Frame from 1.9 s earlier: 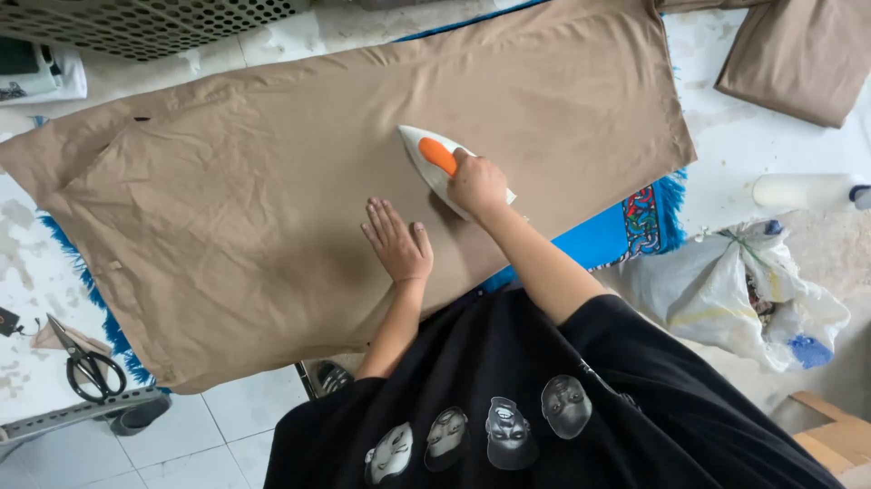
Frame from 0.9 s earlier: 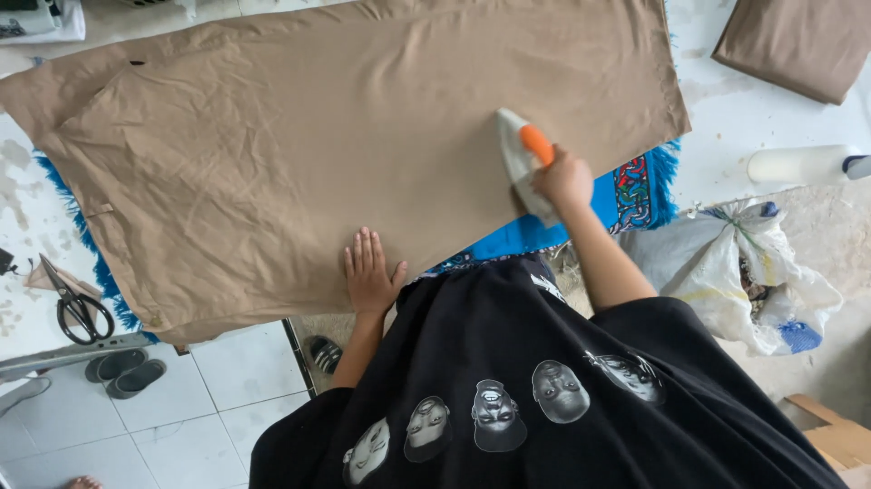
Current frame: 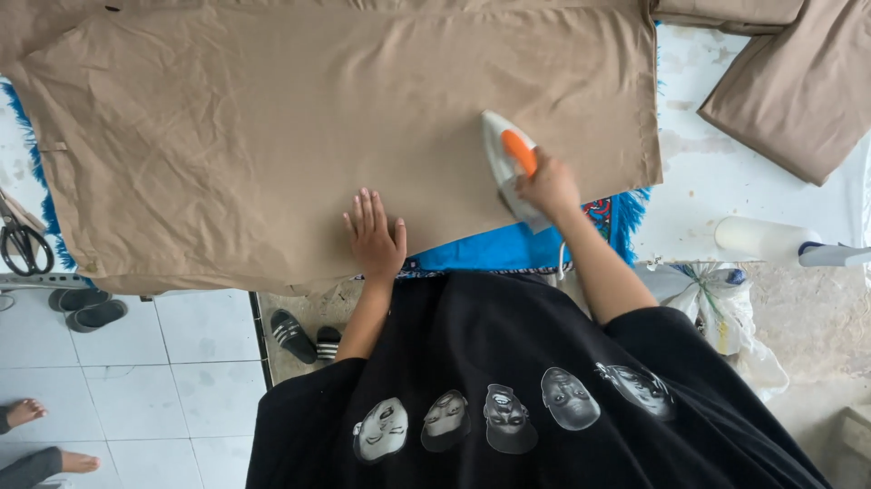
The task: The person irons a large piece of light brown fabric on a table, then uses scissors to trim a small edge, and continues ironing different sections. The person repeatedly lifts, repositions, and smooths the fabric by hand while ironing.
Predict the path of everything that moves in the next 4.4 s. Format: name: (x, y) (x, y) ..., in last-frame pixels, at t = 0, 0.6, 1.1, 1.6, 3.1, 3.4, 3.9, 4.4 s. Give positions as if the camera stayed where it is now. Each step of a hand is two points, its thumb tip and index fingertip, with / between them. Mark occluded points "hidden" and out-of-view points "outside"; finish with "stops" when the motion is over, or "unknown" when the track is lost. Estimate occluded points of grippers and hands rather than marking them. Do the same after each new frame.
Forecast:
white iron with orange handle: (517, 168) (514, 139) (543, 78) (496, 64) (519, 162) (612, 148) (453, 212) (607, 182)
left hand: (400, 219)/(375, 193) (400, 220)/(374, 190) (398, 221)/(373, 189) (396, 221)/(371, 191) (397, 224)/(372, 192) (397, 224)/(370, 191) (403, 237)/(378, 202) (373, 239)/(342, 209)
right hand: (523, 183)/(537, 156) (518, 153)/(520, 140) (548, 72)/(558, 60) (501, 65)/(502, 58) (520, 179)/(533, 167) (614, 150)/(620, 146) (448, 225)/(459, 215) (610, 191)/(616, 179)

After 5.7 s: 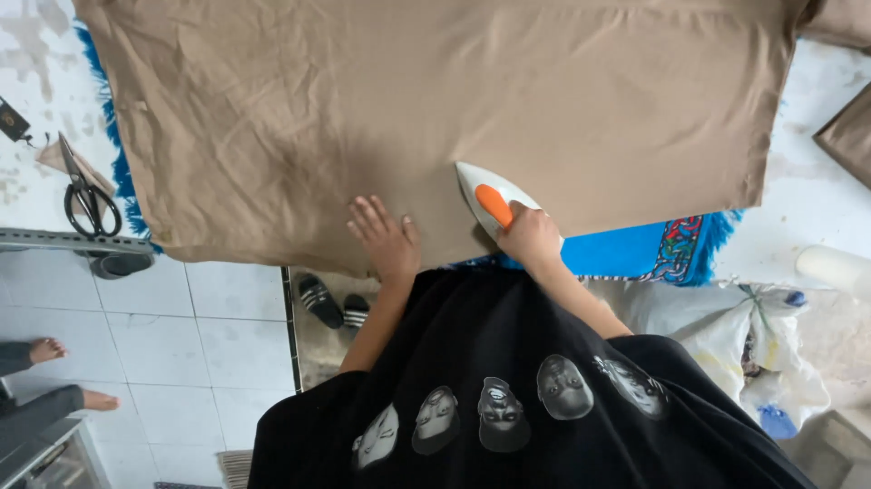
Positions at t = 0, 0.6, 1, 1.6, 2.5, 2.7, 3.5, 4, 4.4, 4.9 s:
white iron with orange handle: (501, 209) (664, 79) (572, 178) (646, 139) (662, 111) (618, 148) (616, 152) (642, 95) (667, 105) (673, 112)
left hand: (406, 219)/(372, 199) (439, 230)/(427, 197) (441, 234)/(429, 202) (463, 202)/(445, 174) (500, 120)/(493, 78) stops
right hand: (503, 230)/(511, 219) (641, 82)/(653, 79) (578, 199)/(584, 186) (656, 161)/(656, 144) (656, 125)/(662, 120) (616, 167)/(629, 161) (616, 174)/(630, 162) (652, 118)/(652, 98) (669, 120)/(684, 108) (672, 127)/(684, 114)

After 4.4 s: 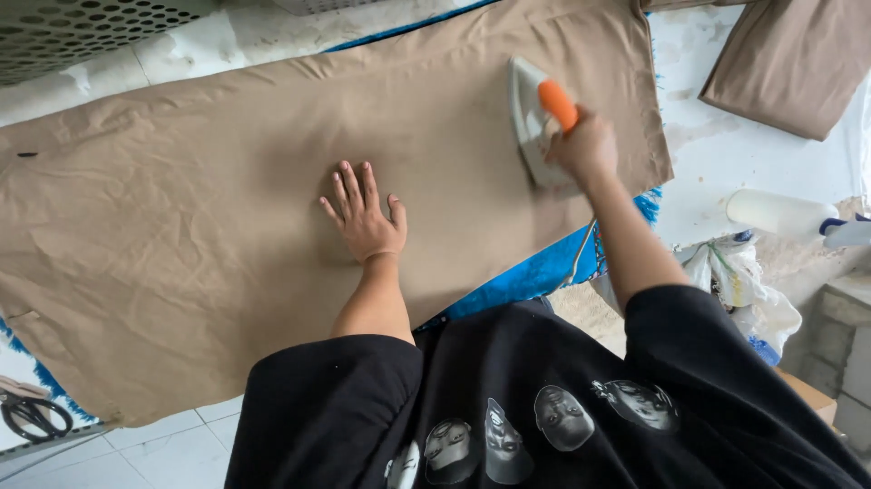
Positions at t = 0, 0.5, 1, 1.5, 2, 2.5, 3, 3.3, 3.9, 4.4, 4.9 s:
white iron with orange handle: (547, 125) (557, 126) (559, 71) (513, 191) (524, 93) (504, 92) (523, 211) (516, 100) (550, 163) (574, 85) (618, 59)
right hand: (554, 139)/(565, 122) (561, 143)/(569, 124) (566, 53)/(573, 53) (526, 175)/(523, 196) (538, 45)/(532, 73) (515, 56)/(515, 86) (531, 201)/(536, 225) (528, 62)/(531, 95) (565, 150)/(573, 177) (586, 44)/(581, 72) (654, 2)/(646, 40)

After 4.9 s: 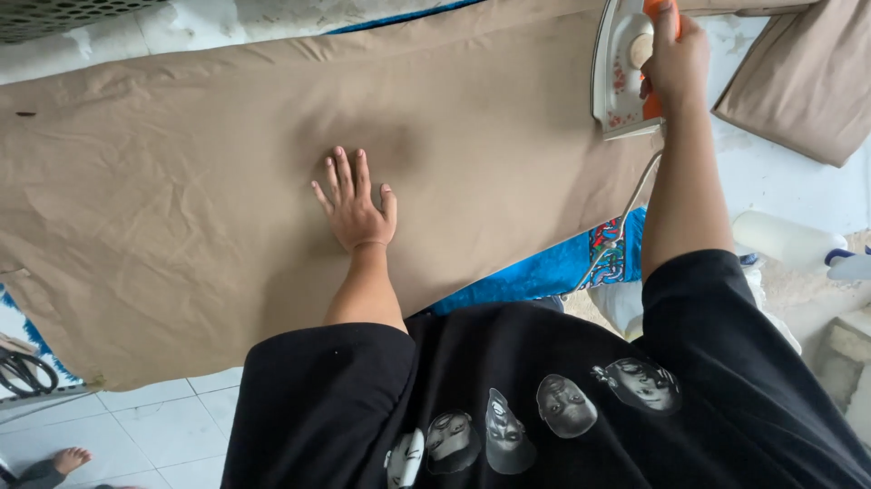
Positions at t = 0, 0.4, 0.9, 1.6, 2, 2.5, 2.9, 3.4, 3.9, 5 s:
white iron with orange handle: (630, 62) (500, 136) (484, 165) (538, 207) stops
black-handled scissors: (15, 367) (15, 367) (15, 367) (15, 367) (15, 367) (15, 367) (15, 367) (15, 367) (15, 367) outside
left hand: (383, 187)/(359, 151) (387, 187)/(361, 152) (385, 187)/(354, 152) (386, 188)/(357, 155) (389, 188)/(359, 154) (389, 186)/(359, 154) (389, 188)/(359, 154) (390, 188)/(360, 156) (391, 195)/(361, 160) (28, 364)/outside
right hand: (671, 4)/(660, 45) (495, 113)/(499, 128) (484, 171)/(502, 180) (500, 43)/(496, 34) (510, 27)/(503, 36) (506, 41)/(490, 41) (477, 50)/(512, 43) (501, 30)/(501, 25) (498, 233)/(496, 234) (444, 340)/(449, 333)

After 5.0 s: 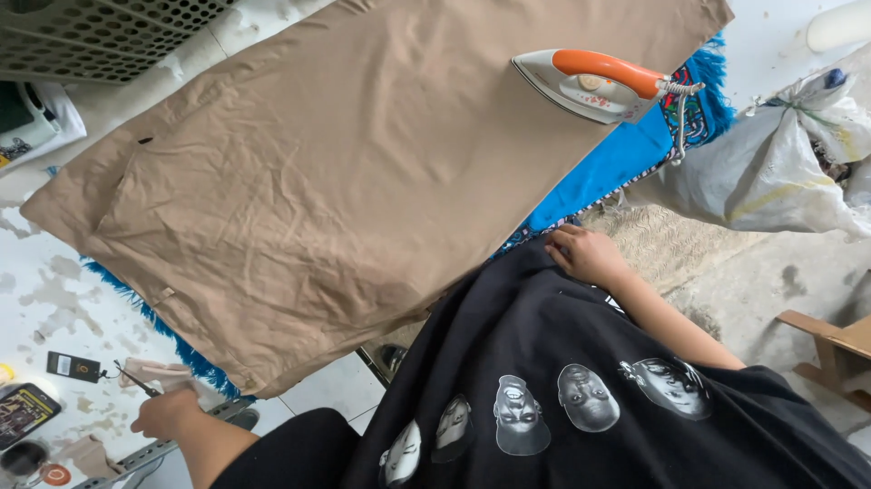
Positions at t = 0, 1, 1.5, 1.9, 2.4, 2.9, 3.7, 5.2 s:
white iron with orange handle: (592, 84) (592, 84) (592, 84) (592, 84) (592, 84) (592, 84) (616, 48) outside
black-handled scissors: (152, 394) outside outside outside outside outside (712, 5) (712, 5)
left hand: (182, 395)/(161, 411) outside outside outside outside outside outside outside
right hand: (548, 248)/(549, 244) (716, 45)/outside outside outside outside outside (633, 56)/(626, 23) outside

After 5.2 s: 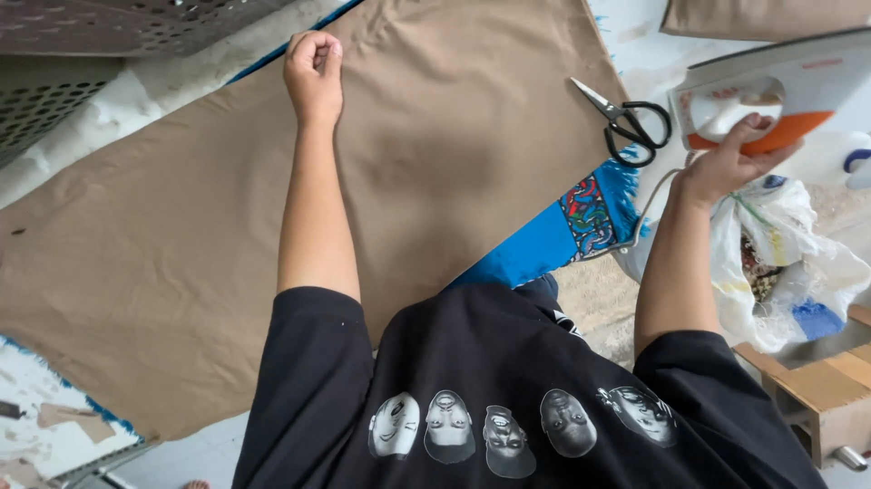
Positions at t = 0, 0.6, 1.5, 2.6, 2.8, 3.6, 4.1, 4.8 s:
white iron with orange handle: (755, 103) (724, 129) (724, 129) (724, 129) (724, 129) (724, 129) (724, 129) hidden
black-handled scissors: (622, 120) (626, 125) (619, 148) (426, 88) (426, 86) (372, 277) (61, 459) (52, 472)
left hand: (332, 45)/(338, 47) (360, 37)/(364, 42) (356, 28)/(358, 24) (347, 25)/(352, 23) (350, 25)/(354, 23) (380, 270)/(390, 243) (68, 446)/(69, 467) (61, 429)/(48, 429)
right hand: (755, 118)/(808, 142) (610, 170)/(605, 161) (617, 181)/(633, 122) (421, 109)/(424, 66) (420, 108)/(422, 64) (378, 309)/(368, 274) (436, 313)/(430, 304) (485, 324)/(492, 326)

